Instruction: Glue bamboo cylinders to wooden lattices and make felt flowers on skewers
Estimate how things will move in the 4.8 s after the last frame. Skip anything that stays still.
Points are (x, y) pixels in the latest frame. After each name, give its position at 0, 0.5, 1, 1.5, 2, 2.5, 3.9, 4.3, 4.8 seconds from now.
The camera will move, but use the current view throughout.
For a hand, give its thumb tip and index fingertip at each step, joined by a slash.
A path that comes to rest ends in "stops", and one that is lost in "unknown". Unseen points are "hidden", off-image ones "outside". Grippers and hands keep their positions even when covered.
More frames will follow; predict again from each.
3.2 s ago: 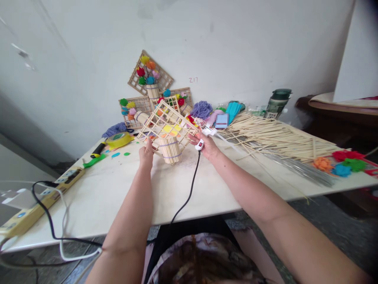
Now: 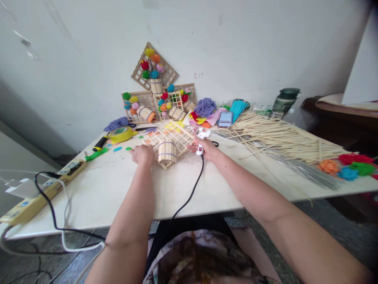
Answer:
wooden lattice with bamboo cylinder: (169, 143) (169, 146) (169, 148) (169, 148) (169, 148) (171, 147) (162, 129) stops
left hand: (149, 145)/(150, 150) (152, 150)/(148, 152) (148, 139)/(143, 138) (152, 139)/(149, 138) (149, 156)/(153, 150) (155, 153)/(158, 147) (146, 140)/(148, 136) stops
right hand: (193, 136)/(194, 137) (192, 139)/(194, 138) (191, 141)/(192, 142) (191, 139)/(192, 140) (191, 140)/(192, 142) (192, 138)/(193, 141) (192, 133)/(190, 135) (189, 138)/(190, 141) (185, 143)/(188, 145)

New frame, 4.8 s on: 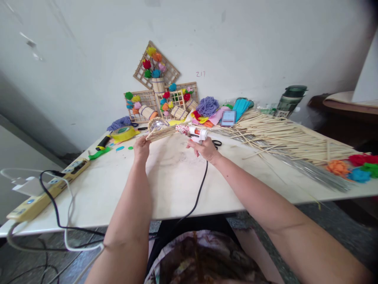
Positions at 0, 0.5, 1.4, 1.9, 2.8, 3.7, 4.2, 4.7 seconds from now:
wooden lattice with bamboo cylinder: (163, 129) (163, 130) (164, 131) (164, 131) (164, 130) (165, 131) (165, 137) (165, 135)

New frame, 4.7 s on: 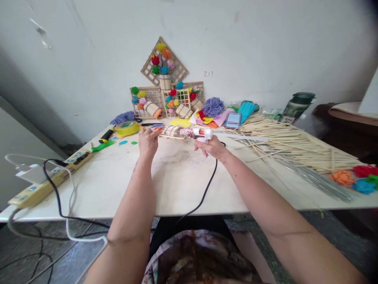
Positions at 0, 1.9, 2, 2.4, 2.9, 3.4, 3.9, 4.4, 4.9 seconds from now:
white hot glue gun: (200, 133) (198, 138) (197, 139) (196, 141) stops
left hand: (157, 134)/(162, 132) (170, 143)/(169, 144) stops

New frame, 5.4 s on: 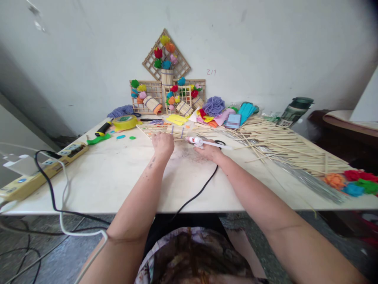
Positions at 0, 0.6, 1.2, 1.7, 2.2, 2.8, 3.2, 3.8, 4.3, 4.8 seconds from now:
wooden lattice with bamboo cylinder: (166, 129) (165, 129) (166, 129) (166, 130) (165, 130) (166, 130) (166, 136) stops
white hot glue gun: (196, 141) (197, 140) (195, 141) (196, 141) (195, 141) (197, 141) (199, 138) (204, 132) stops
left hand: (170, 141)/(171, 142) (169, 140)/(170, 141) (170, 140)/(171, 141) (170, 141)/(171, 140) (170, 141)/(171, 141) (170, 142)/(169, 140) (167, 147)/(168, 145) (194, 142)/(190, 149) (220, 163)/(212, 170) (221, 160)/(219, 166)

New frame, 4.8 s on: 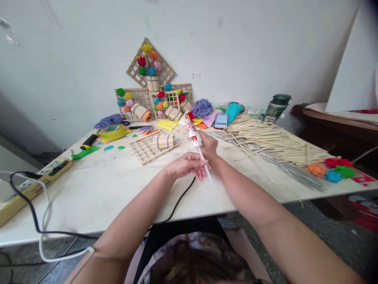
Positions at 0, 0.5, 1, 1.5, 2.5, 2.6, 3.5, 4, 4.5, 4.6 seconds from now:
white hot glue gun: (193, 134) (193, 134) (196, 134) (193, 133) (196, 135) (196, 135) (195, 136) (195, 136) (198, 133) (201, 131)
left hand: (208, 163)/(208, 168) (205, 160)/(206, 166) (195, 156)/(201, 159) (207, 159)/(209, 166) (142, 142)/(138, 138) unknown

